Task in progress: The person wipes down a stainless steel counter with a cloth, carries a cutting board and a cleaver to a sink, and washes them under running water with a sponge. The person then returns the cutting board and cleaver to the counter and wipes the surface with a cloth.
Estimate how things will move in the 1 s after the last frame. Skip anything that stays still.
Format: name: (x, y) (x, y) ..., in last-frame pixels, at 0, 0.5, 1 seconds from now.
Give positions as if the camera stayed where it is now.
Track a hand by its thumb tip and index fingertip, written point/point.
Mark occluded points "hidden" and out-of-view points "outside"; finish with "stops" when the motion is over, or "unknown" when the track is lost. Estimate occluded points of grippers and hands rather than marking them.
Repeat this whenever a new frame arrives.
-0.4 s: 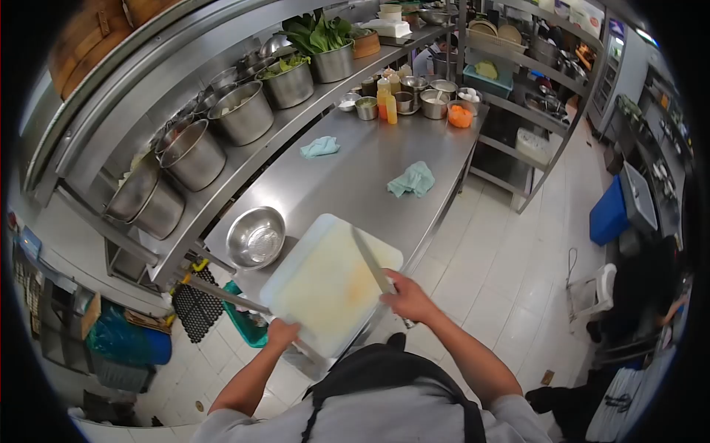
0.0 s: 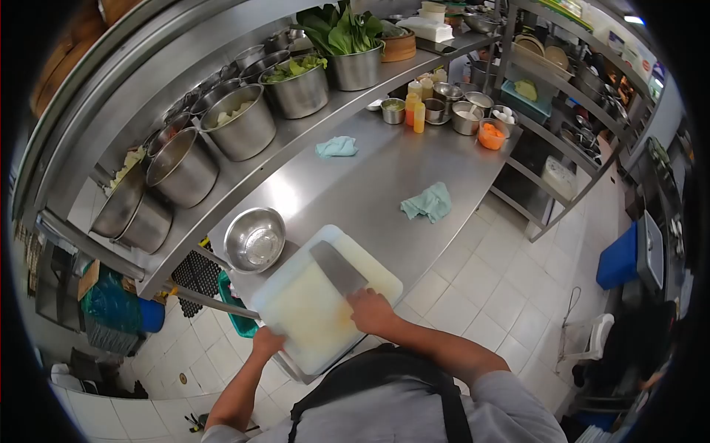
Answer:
light green cloth: (427, 203) (428, 193) (415, 225)
left hand: (283, 337)/(281, 338) (286, 353)/(270, 354) (347, 387)/(341, 389)
right hand: (356, 315)/(350, 295) (424, 194)/(425, 180) (414, 223)/(421, 221)

